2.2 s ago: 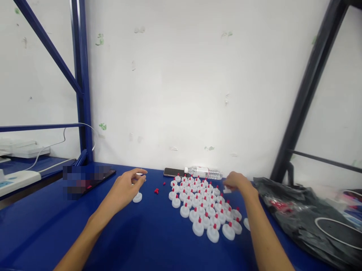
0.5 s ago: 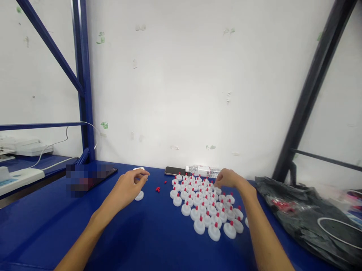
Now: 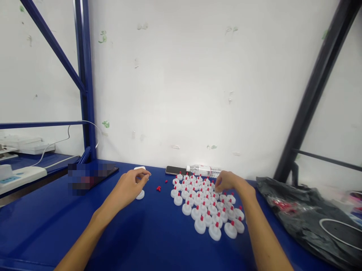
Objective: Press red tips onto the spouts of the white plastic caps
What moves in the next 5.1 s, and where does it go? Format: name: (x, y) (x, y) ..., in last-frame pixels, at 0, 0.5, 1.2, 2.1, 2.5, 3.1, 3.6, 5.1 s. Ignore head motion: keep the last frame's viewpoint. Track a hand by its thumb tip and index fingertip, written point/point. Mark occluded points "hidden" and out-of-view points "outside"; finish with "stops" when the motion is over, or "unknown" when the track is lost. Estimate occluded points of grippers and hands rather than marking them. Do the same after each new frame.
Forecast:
white plastic spout cap: (218, 192) (180, 173) (141, 178) (135, 175) (146, 181) (150, 184) (154, 180) (155, 181)
small red tip: (159, 187) (159, 187) hidden (160, 184) (156, 180) (154, 183) hidden hidden
left hand: (151, 175)/(151, 176) (159, 181)/(158, 174) (149, 175)/(145, 185) (140, 175)/(141, 171) (148, 185)/(151, 176) (151, 186)/(154, 178) (162, 177)/(164, 175) (162, 180)/(162, 175)
right hand: (220, 191)/(217, 189) (185, 168)/(184, 170) (159, 193)/(159, 192) (162, 183)/(160, 185) (158, 178)/(155, 181) (157, 181)/(153, 184) (159, 176)/(152, 174) (157, 180)/(155, 175)

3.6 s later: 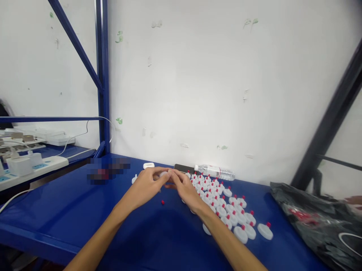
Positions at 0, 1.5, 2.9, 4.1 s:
white plastic spout cap: (164, 175) (165, 177) (169, 173) (171, 173)
right hand: (169, 172)/(162, 169) (167, 176)/(165, 171) (167, 179)/(166, 168) (171, 177)/(170, 166)

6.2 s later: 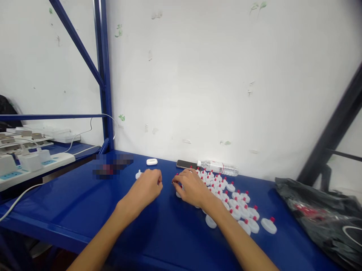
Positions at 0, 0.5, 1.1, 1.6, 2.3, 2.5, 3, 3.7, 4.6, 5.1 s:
white plastic spout cap: hidden (153, 184) (171, 174) (172, 173) (171, 170) (170, 171) (170, 177) (165, 201) stops
white plastic spout cap: (149, 174) (149, 174) (149, 174) (149, 174) (149, 174) (149, 174) (149, 174) (149, 174) (155, 176) (162, 187)
small red tip: hidden hidden (169, 169) (169, 169) (167, 171) (166, 171) (165, 172) (166, 194) stops
small red tip: (176, 176) (176, 176) (176, 176) (176, 176) (176, 176) (176, 176) (176, 176) (176, 176) (166, 174) (163, 181)
left hand: (158, 182)/(160, 185) (154, 175)/(157, 177) (170, 169)/(169, 169) (172, 170)/(169, 169) (171, 169)/(175, 170) (173, 171)/(177, 171) (165, 165)/(164, 164) (148, 176)/(155, 167) (149, 185)/(160, 167) (161, 191)/(164, 186)
right hand: (175, 182)/(174, 186) (171, 185)/(170, 188) (167, 178)/(169, 174) (169, 177)/(171, 170) (171, 175)/(167, 163) (169, 176)/(166, 165) (168, 179)/(166, 172) (179, 171)/(176, 172) (169, 173)/(167, 175) (165, 179)/(164, 182)

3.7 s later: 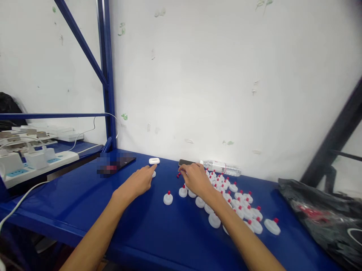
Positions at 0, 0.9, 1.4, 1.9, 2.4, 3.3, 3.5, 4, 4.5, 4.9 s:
white plastic spout cap: (153, 174) (158, 176) (165, 187) (165, 188) (165, 180) (171, 173) (172, 173) (165, 185) stops
white plastic spout cap: (142, 174) (142, 174) (142, 174) (142, 174) (142, 174) (142, 174) (142, 174) (142, 174) (148, 179) (153, 183)
small red tip: (178, 176) (169, 174) (166, 180) (164, 182) (165, 173) hidden hidden (167, 180) stops
left hand: (151, 176)/(158, 167) (153, 185)/(163, 167) (164, 191)/(167, 185) (165, 190)/(165, 187) (163, 182)/(164, 180) (167, 177)/(169, 175) (168, 177)/(168, 175) (166, 187)/(165, 185) (148, 175)/(149, 166) (151, 184)/(157, 178)
right hand: (182, 171)/(179, 172) (172, 173)/(170, 175) (168, 179)/(168, 182) (166, 180)/(165, 184) (165, 176)/(165, 172) (167, 169)/(163, 170) (168, 168)/(164, 169) (179, 166)/(175, 167) (181, 174)/(180, 173) (181, 177)/(180, 179)

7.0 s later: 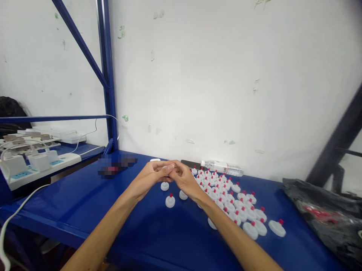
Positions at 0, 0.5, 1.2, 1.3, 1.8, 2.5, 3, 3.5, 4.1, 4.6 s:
white plastic spout cap: (183, 194) (183, 194) (183, 194) (183, 194) (183, 194) (183, 194) (183, 194) (183, 194) (201, 201) (201, 201)
white plastic spout cap: (165, 186) (165, 186) (165, 186) (165, 186) (165, 186) (196, 192) stops
white plastic spout cap: (169, 167) (167, 167) (154, 177) (154, 180) (166, 186) (187, 194) (186, 195) (186, 195) (187, 194) (188, 197)
small red tip: (166, 180) (166, 180) (166, 180) (166, 180) (166, 180) (196, 187) (195, 187) (195, 187) hidden hidden
small red tip: hidden hidden (158, 175) (158, 177) (170, 181) (189, 189) (187, 189) (187, 189) (188, 189) (189, 191)
left hand: (176, 166)/(180, 165) (175, 167)/(180, 165) (154, 180)/(159, 176) (153, 185)/(159, 180) (177, 201)/(173, 175) (192, 176)/(193, 174) (191, 172)/(194, 172) (186, 169)/(189, 170) (193, 168)/(194, 165) (193, 170)/(194, 164)
right hand: (165, 169)/(163, 167) (165, 168)/(163, 166) (186, 152)/(179, 159) (191, 150)/(184, 157) (226, 146)/(217, 151) (249, 170)/(243, 177) (242, 169)/(236, 177) (234, 171)/(231, 178) (233, 164)/(219, 167) (232, 165)/(218, 166)

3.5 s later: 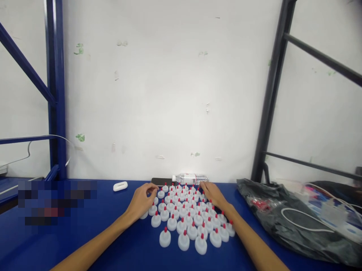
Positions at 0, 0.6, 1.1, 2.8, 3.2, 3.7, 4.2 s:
white plastic spout cap: (156, 221) (157, 220) (159, 223) (151, 237) stops
small red tip: (157, 213) (158, 213) (159, 215) (152, 229) stops
bunch of red-tipped white caps: (189, 213) (189, 213) (189, 214) (182, 221) stops
left hand: (156, 190)/(160, 190) (162, 188)/(165, 183) (162, 190)/(164, 182) (165, 191)/(168, 182) (155, 185)/(161, 182) (155, 184)/(162, 181) (159, 188)/(165, 183)
right hand: (202, 182)/(200, 189) (199, 176)/(189, 180) (198, 177)/(188, 180) (191, 179)/(181, 183) (193, 178)/(183, 183) (191, 180)/(183, 184) (191, 182)/(183, 183)

